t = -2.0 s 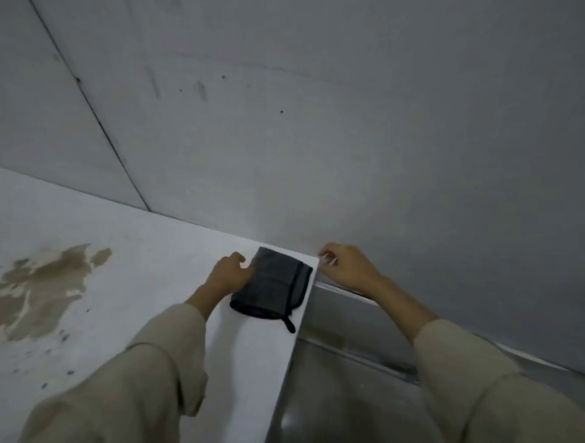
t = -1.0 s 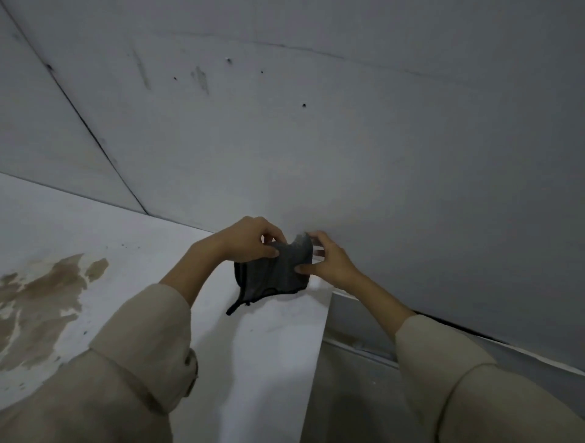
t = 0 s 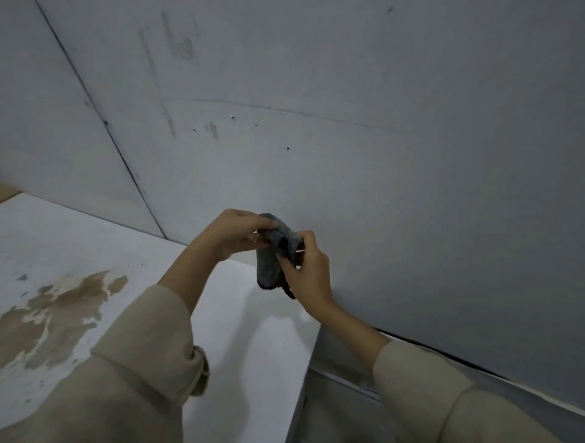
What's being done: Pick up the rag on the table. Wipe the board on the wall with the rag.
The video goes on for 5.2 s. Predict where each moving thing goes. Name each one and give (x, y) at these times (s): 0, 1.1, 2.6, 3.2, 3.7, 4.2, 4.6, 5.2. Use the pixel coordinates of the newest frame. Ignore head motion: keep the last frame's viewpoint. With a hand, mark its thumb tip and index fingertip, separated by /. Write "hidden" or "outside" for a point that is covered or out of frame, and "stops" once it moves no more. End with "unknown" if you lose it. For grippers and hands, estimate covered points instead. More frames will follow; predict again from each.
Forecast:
dark grey rag: (276, 253) (316, 291) outside outside outside outside outside outside
left hand: (275, 222)/(273, 225) (303, 284)/(298, 271) outside outside outside outside outside outside
right hand: (278, 252)/(290, 244) (319, 272)/(316, 261) outside outside outside outside outside outside

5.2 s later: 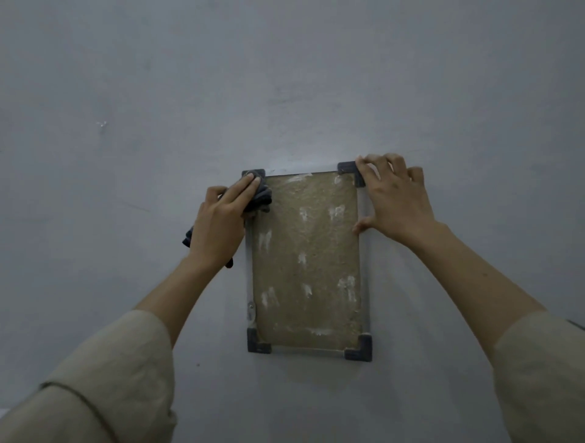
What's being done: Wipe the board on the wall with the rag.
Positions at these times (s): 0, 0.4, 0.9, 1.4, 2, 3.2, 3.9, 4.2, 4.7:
dark grey rag: (242, 208) (302, 190) (320, 213) (307, 211) (312, 220) (329, 223) (317, 230) (322, 240) (312, 236)
left hand: (235, 208)/(253, 177) (299, 198)/(331, 167) (325, 199)/(346, 167) (310, 195)/(337, 169) (318, 201)/(349, 176) (332, 211)/(366, 183) (313, 209)/(348, 183) (317, 219)/(354, 194) (306, 215)/(332, 191)
right hand: (349, 228)/(361, 152) (353, 228)/(362, 157) (357, 250)/(364, 157) stops

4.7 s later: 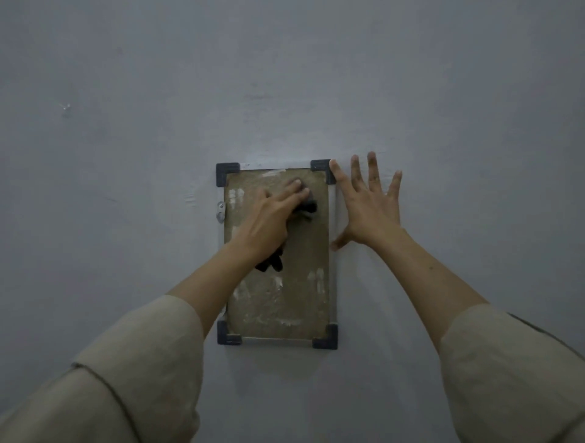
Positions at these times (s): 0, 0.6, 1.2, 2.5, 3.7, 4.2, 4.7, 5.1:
dark grey rag: (285, 228) (284, 229) (279, 233) (280, 235) (300, 233) (289, 221) (283, 218) (287, 221)
left hand: (280, 208)/(306, 186) (274, 210)/(298, 186) (280, 214)/(313, 195) (275, 211)/(306, 189) (303, 204)/(333, 185) (286, 194)/(313, 175) (281, 189)/(313, 169) (276, 194)/(299, 165)

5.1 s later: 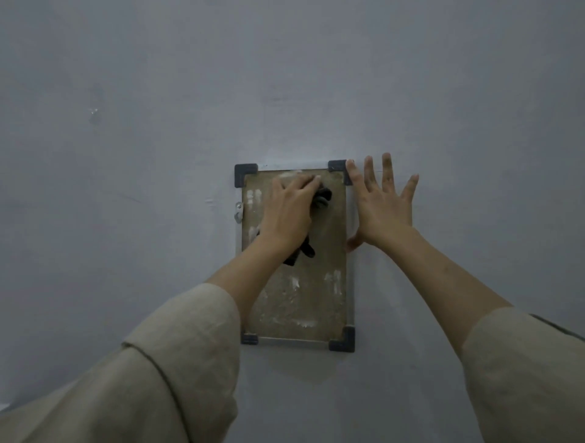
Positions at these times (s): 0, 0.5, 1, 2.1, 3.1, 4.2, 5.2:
dark grey rag: (303, 223) (290, 210) (295, 213) (332, 223) (271, 214) (245, 243) (235, 233)
left hand: (293, 196)/(315, 168) (269, 185)/(282, 163) (278, 185)/(290, 170) (316, 192)/(321, 188) (253, 189)/(261, 186) (240, 218)/(264, 200) (229, 205)/(255, 197)

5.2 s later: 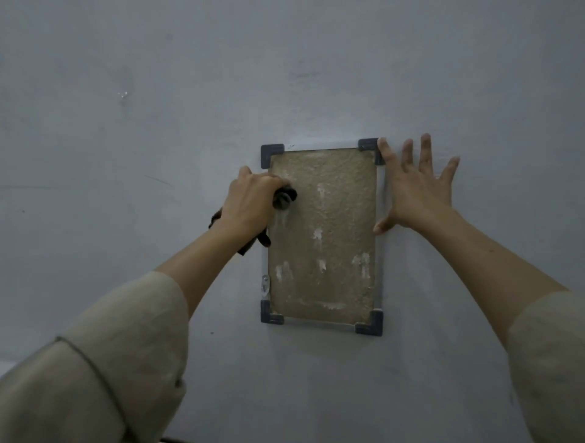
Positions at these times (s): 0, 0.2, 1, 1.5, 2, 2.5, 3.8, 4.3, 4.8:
dark grey rag: (261, 214) (263, 214) (255, 223) (262, 215) (265, 195) (287, 221) (266, 193) (284, 212) (270, 222)
left hand: (256, 185)/(282, 177) (255, 186)/(276, 170) (253, 191)/(285, 180) (254, 187)/(282, 175) (252, 169)/(269, 148) (276, 192)/(298, 168) (254, 168)/(274, 144) (274, 188)/(295, 162) (273, 194)/(297, 176)

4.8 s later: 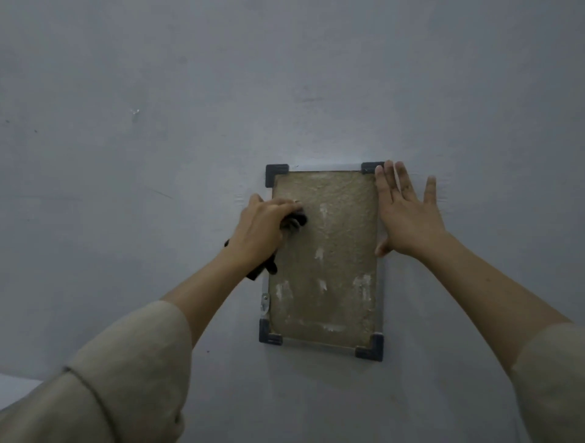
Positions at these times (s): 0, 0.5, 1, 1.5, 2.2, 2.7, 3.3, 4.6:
dark grey rag: (272, 240) (262, 222) (316, 219) (322, 216) (360, 223) (360, 219) (332, 236) (335, 283)
left hand: (276, 212)/(301, 195) (251, 197)/(268, 177) (297, 188)/(305, 177) (305, 187)/(314, 172) (347, 191)/(358, 181) (342, 187)/(349, 182) (336, 204)/(345, 191) (335, 247)/(325, 252)
right hand: (371, 255)/(385, 167) (372, 253)/(386, 165) (371, 254)/(385, 166) (370, 255)/(383, 167) (372, 252)/(384, 165) (370, 255)/(381, 167) (370, 255)/(384, 164) (331, 262)/(359, 231)

